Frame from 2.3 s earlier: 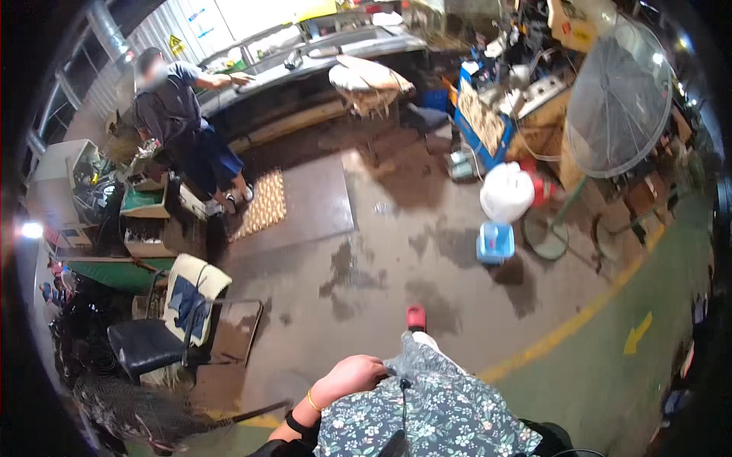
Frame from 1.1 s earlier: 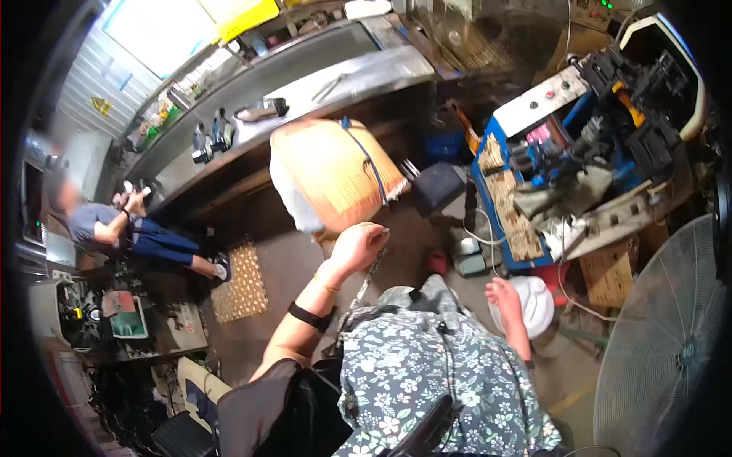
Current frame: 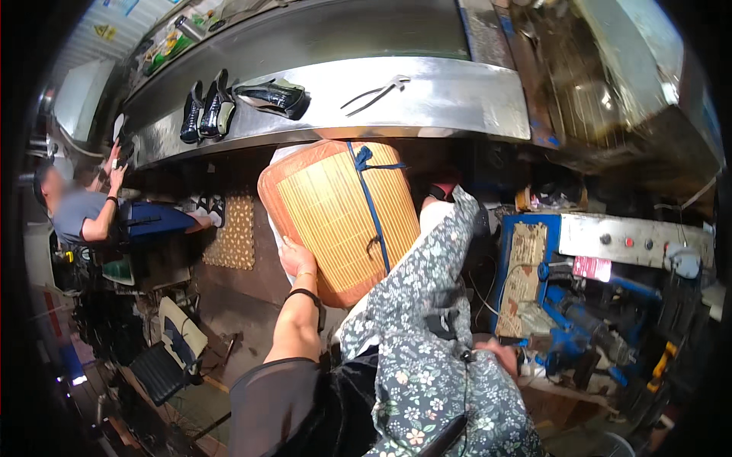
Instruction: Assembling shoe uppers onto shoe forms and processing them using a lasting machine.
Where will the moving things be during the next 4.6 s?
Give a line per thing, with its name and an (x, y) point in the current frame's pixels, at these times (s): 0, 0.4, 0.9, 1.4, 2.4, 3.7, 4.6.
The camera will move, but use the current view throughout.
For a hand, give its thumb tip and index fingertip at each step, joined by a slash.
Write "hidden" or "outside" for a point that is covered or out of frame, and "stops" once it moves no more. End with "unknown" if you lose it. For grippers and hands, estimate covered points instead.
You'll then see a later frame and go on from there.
bamboo seat cushion with blue tie: (341, 217) (346, 213) (350, 213) (347, 218) (339, 211) (350, 221) (344, 176)
left hand: (286, 236)/(288, 243) (292, 236)/(295, 239) (291, 236)/(300, 242) (276, 222)/(267, 219) (279, 202)/(271, 209) (355, 233)/(348, 210) (320, 225)/(326, 203)
right hand: (490, 345)/(484, 346) (495, 297)/(483, 304) (415, 179)/(400, 188) (419, 203)/(418, 200) (331, 184)/(337, 159) (504, 329)/(513, 318) (502, 317)/(507, 314)

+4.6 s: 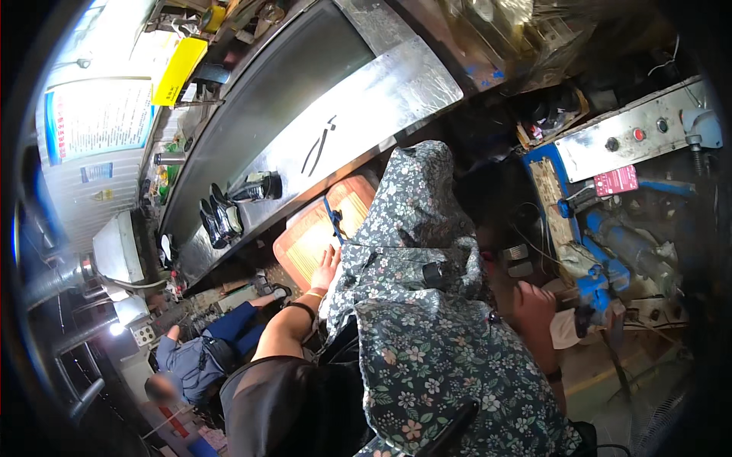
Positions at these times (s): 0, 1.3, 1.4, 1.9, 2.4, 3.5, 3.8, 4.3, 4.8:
black shoe on last with white insole: (255, 187) (255, 187) (255, 187) (255, 187) (269, 203) (376, 235) (404, 252) (437, 230) (403, 206)
left hand: (341, 270)/(338, 249) (334, 163)/(343, 140) (336, 163)/(345, 140) (352, 167)/(363, 146) (260, 220)/(258, 190) (396, 178)/(416, 195) (432, 212)/(444, 215) (461, 188)/(471, 194) (425, 173)/(431, 153)
right hand: (520, 293)/(525, 287) (564, 316)/(570, 327) (566, 319)/(573, 329) (566, 309)/(579, 313) (506, 283)/(522, 282) (406, 229)/(417, 214) (428, 256)/(432, 235) (443, 222)/(464, 199) (449, 198)/(427, 201)

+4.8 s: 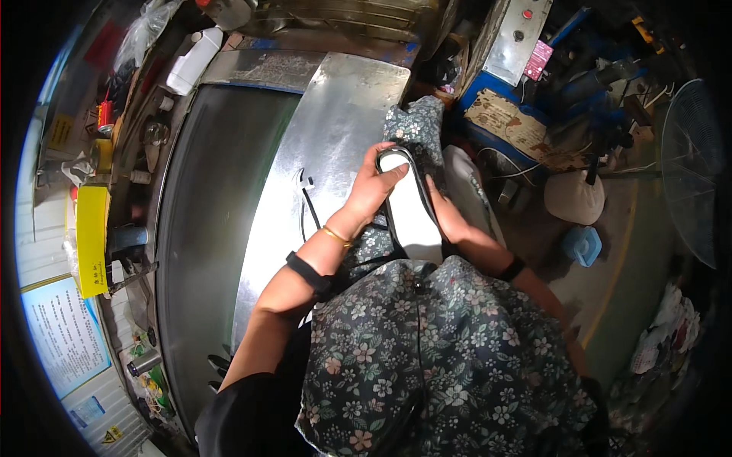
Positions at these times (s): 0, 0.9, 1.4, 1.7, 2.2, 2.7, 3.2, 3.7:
black shoe on last with white insole: (409, 206) (384, 193) (389, 185) (504, 175) (662, 73) (657, 69) (651, 65) (649, 48)
left hand: (402, 162)/(392, 142) (372, 152)/(360, 162) (345, 148)/(381, 144) (438, 184)/(440, 160) (411, 210)/(413, 204) stops
right hand: (440, 173)/(419, 200) (388, 185)/(410, 156) (402, 168)/(396, 145) (506, 199)/(513, 150) (657, 101)/(660, 72) (636, 87)/(645, 65) (632, 83)/(640, 63) (631, 56)/(639, 42)

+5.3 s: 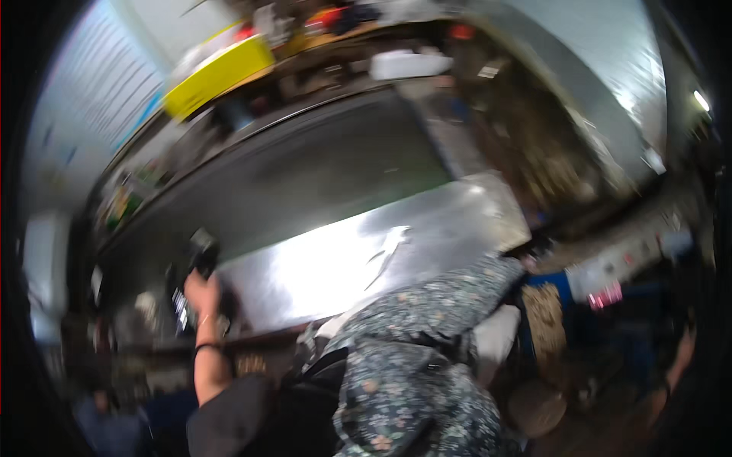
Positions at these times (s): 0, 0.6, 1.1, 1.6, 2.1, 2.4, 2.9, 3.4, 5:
black shoe on last with white insole: hidden (685, 338) (686, 337) (672, 352) (474, 315) (460, 315) (462, 316) (459, 320) (532, 174)
black shoe on last with white insole: (202, 254) hidden hidden hidden (210, 234) stops
left hand: (214, 277)/(197, 268) (337, 259)/(335, 246) (397, 302)/(404, 292) (415, 309)/(424, 298) (506, 294)/(512, 266) (482, 299)/(492, 276) (487, 298)/(492, 277) (491, 302)/(498, 282) (470, 237)/(472, 216)
right hand: (689, 321)/(694, 319) (679, 336)/(689, 334) (681, 333)/(690, 332) (657, 357)/(675, 358) (459, 341)/(504, 319) (477, 321)/(480, 314) (479, 308)/(484, 313) (468, 332)/(470, 321) (591, 318)/(593, 316)

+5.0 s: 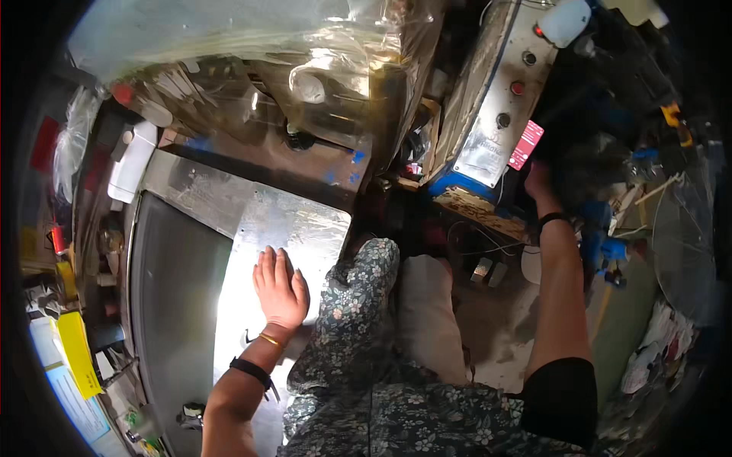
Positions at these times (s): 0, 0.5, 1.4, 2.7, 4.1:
black shoe on last with white insole: (191, 416) (191, 416) (197, 392) (364, 399) (349, 358)
left hand: (298, 274)/(280, 252) (296, 279)/(277, 256) (197, 384)/(189, 384) (357, 362)/(383, 360) (336, 342)/(333, 310)
right hand: (531, 168)/(532, 163) (529, 161)/(531, 153) (452, 333)/(452, 319) (370, 406)/(384, 373) (349, 361)/(360, 339)

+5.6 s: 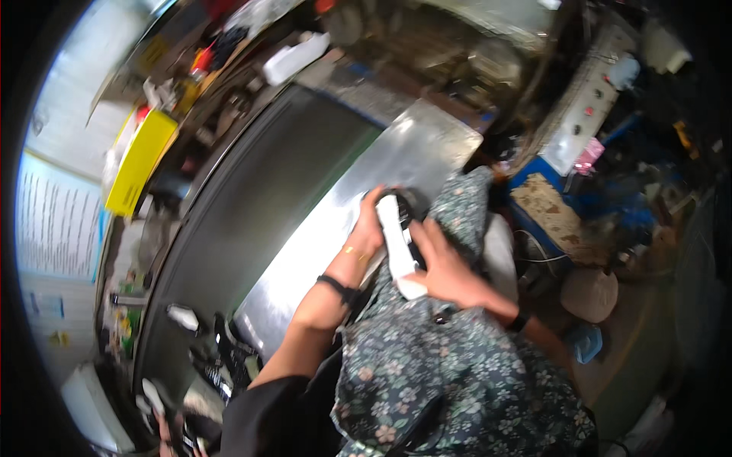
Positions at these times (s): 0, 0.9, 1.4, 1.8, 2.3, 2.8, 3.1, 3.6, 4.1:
black shoe on last with white insole: (401, 243) (669, 192) (677, 162) (679, 167) (680, 144) hidden hidden hidden hidden
black shoe on last with white insole: (234, 348) hidden hidden hidden hidden (236, 351) (218, 333) (448, 236) (457, 251)
left hand: (381, 186)/(402, 188) (429, 255)/(433, 252) (432, 248)/(435, 245) (433, 244)/(436, 241) (349, 256)/(352, 252) (222, 323)/(206, 335) (237, 307)/(223, 295) (438, 205)/(446, 185) (471, 200)/(481, 206)
right hand: (403, 272)/(417, 222) (653, 231)/(671, 205) (664, 180)/(675, 164) (663, 179)/(677, 165) (667, 157)/(678, 143) unknown

